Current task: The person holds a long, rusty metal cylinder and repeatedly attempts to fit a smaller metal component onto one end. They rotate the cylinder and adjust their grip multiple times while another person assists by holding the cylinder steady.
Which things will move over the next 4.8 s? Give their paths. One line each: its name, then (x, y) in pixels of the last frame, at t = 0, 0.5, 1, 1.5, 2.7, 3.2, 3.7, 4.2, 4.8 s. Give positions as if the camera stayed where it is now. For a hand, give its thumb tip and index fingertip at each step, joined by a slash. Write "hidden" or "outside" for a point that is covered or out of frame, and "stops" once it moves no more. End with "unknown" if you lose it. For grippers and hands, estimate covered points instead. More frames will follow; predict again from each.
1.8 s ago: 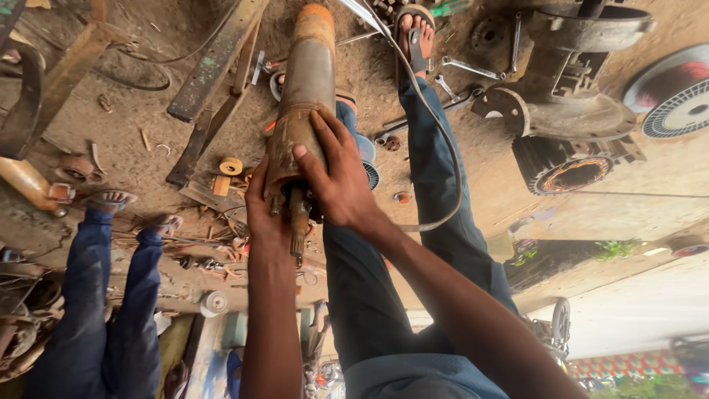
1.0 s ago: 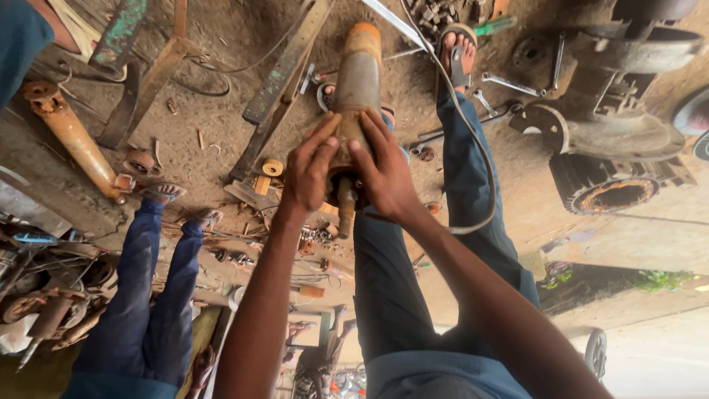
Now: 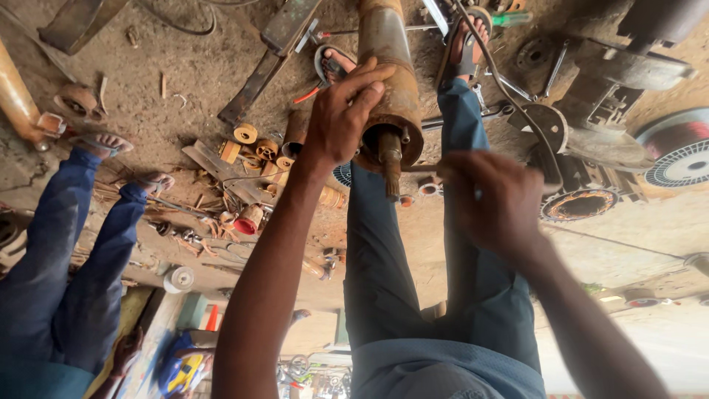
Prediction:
long rusty metal cylinder (pump motor): (387, 78) (387, 77) (388, 87) (388, 77) (387, 81) (373, 75) (371, 86) (367, 80) (373, 75)
flat grey power cable: (530, 122) (498, 105) (471, 94) (484, 99) (461, 102) (410, 32) hidden hidden hidden
left hand: (373, 86)/(385, 72) (373, 86)/(384, 79) (347, 76)/(351, 59) (355, 100)/(391, 101) (365, 89)/(398, 99) (364, 103)/(391, 101) (379, 103)/(408, 113) (375, 105)/(400, 114) (387, 106)/(407, 117)
right hand: (445, 169)/(442, 167) (444, 163)/(442, 127) (404, 121)/(404, 62) (394, 132)/(406, 75) (403, 120)/(409, 79) (394, 106)/(408, 75) (396, 110)/(408, 74) (389, 112)/(403, 75) (396, 113)/(411, 80)

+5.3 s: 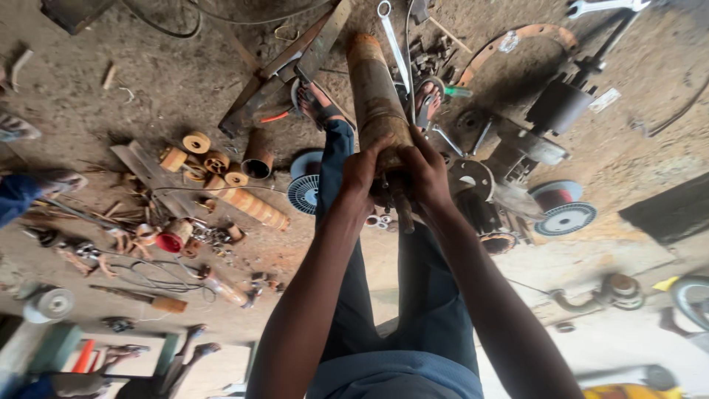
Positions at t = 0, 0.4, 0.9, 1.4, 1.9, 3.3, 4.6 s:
long rusty metal cylinder (pump motor): (379, 116) (380, 117) (382, 139) (390, 143) (400, 128) (351, 128) (350, 131)
flat grey power cable: (408, 67) (405, 62) (389, 74) (398, 141) (406, 204) hidden hidden
rusty metal stand with green paint: (75, 11) (75, 11) (75, 11) (110, 64) (132, 99) hidden (144, 155)
left hand: (388, 138)/(389, 153) (384, 136)/(387, 152) (229, 56)/(180, 16) (133, 48)/(102, 12) (122, 152)/(103, 143) (392, 86)/(417, 88) (353, 146)/(388, 117)
right hand: (406, 151)/(407, 127) (409, 147)/(409, 124) (419, 153)/(417, 134) (432, 154)/(425, 138) (450, 139)/(442, 119) (344, 172)/(345, 137) (327, 185)/(327, 149)

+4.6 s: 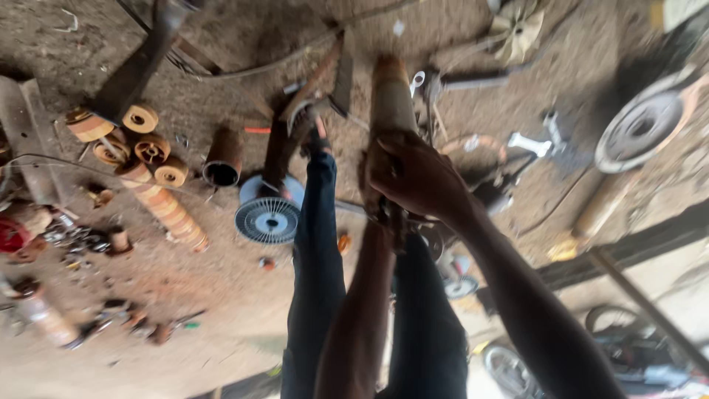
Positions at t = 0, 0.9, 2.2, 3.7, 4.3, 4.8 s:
long rusty metal cylinder (pump motor): (392, 131) (420, 108) (417, 95) (444, 90) (454, 86) (385, 123)
flat grey power cable: hidden hidden (515, 219) (491, 233) (492, 222) (381, 219)
left hand: (376, 147)/(410, 134) (457, 100)/(408, 125) (406, 87)/(437, 67) (427, 151)/(410, 135) (412, 132)/(410, 118) (362, 125)/(368, 101)
right hand: (373, 173)/(377, 138) (507, 131)/(482, 131) (457, 70)/(435, 66) (555, 103)/(531, 88) (550, 46)/(507, 43) (399, 109)/(369, 102)

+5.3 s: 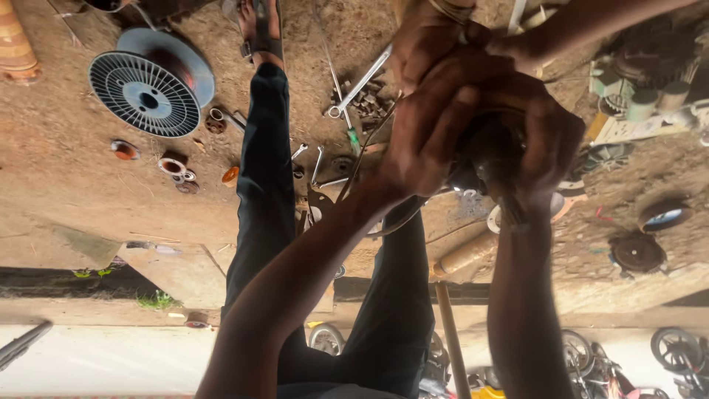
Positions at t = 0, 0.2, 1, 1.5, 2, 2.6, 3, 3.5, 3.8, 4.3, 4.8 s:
long rusty metal cylinder (pump motor): (471, 94) (477, 93) (453, 95) (447, 95) (455, 77) (465, 76) (460, 67) (440, 63) (431, 64) (420, 81) (420, 84)
flat grey power cable: (360, 166) (352, 158) (327, 177) (308, 170) (317, 168) (321, 166) (318, 164) (302, 160) (297, 154) (293, 152) (292, 140)
left hand: (461, 97)/(490, 63) (471, 98)/(509, 67) (454, 113)/(461, 133) (450, 119)/(466, 108) (461, 126)/(466, 125) (461, 122)/(475, 127) (466, 122)/(480, 136) (443, 83)/(479, 108) (436, 86)/(462, 112) (429, 81)/(450, 103) (432, 73)/(456, 96)
right hand: (488, 126)/(530, 108) (504, 109)/(559, 103) (575, 124)/(499, 124) (553, 137)/(525, 139) (561, 134)/(534, 169) (586, 142)/(569, 163) (579, 142)/(565, 154) (524, 106)/(515, 135) (509, 110)/(493, 131) (462, 110)/(442, 123) (461, 105)/(437, 118)

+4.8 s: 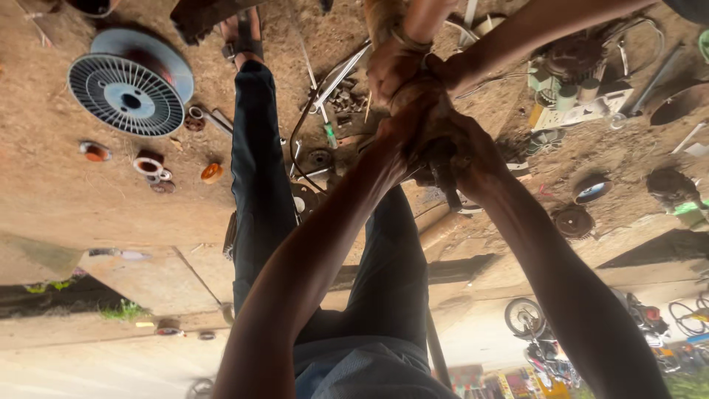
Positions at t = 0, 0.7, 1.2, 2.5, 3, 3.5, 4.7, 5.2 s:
long rusty metal cylinder (pump motor): (415, 94) (417, 95) (418, 89) (422, 69) (430, 39) (447, 23) (407, 9) (413, 40)
flat grey power cable: (292, 150) (317, 161) (299, 156) (408, 167) (517, 71) outside outside (345, 13)
left hand: (429, 84)/(447, 105) (418, 113)/(457, 112) (426, 106)/(457, 116) (397, 193)/(394, 178) (453, 4)/outside outside outside (367, 91)/(375, 39)
right hand: (455, 113)/(431, 125) (420, 142)/(444, 98) (430, 131)/(437, 110) (480, 78)/(460, 72) (475, 83)/(485, 32) (446, 100)/(498, 15) (435, 72)/(453, 7) (486, 24)/(424, 52)

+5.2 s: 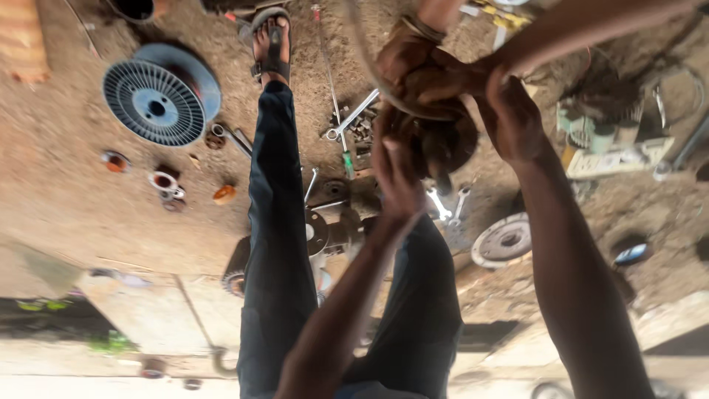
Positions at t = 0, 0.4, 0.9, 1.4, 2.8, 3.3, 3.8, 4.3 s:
long rusty metal cylinder (pump motor): (432, 100) (443, 99) (457, 101) (445, 100) (427, 96) (424, 101) (434, 113) (430, 108)
flat grey power cable: (371, 72) (471, 51) (493, 44) (539, 37) outside (606, 26) (614, 146) (601, 92)
left hand: (385, 142)/(396, 96) (400, 104)/(453, 76) (429, 99)/(468, 71) (421, 114)/(411, 105) (422, 118)/(467, 119) (431, 120)/(469, 118) (432, 125)/(467, 130) (439, 131)/(473, 133)
right hand: (502, 93)/(441, 110) (601, 76)/(512, 77) (584, 92)/(482, 85) (508, 75)/(471, 73) (547, 68)/(466, 89) (551, 79)/(492, 107) (592, 155)/(554, 178) (484, 176)/(502, 120)

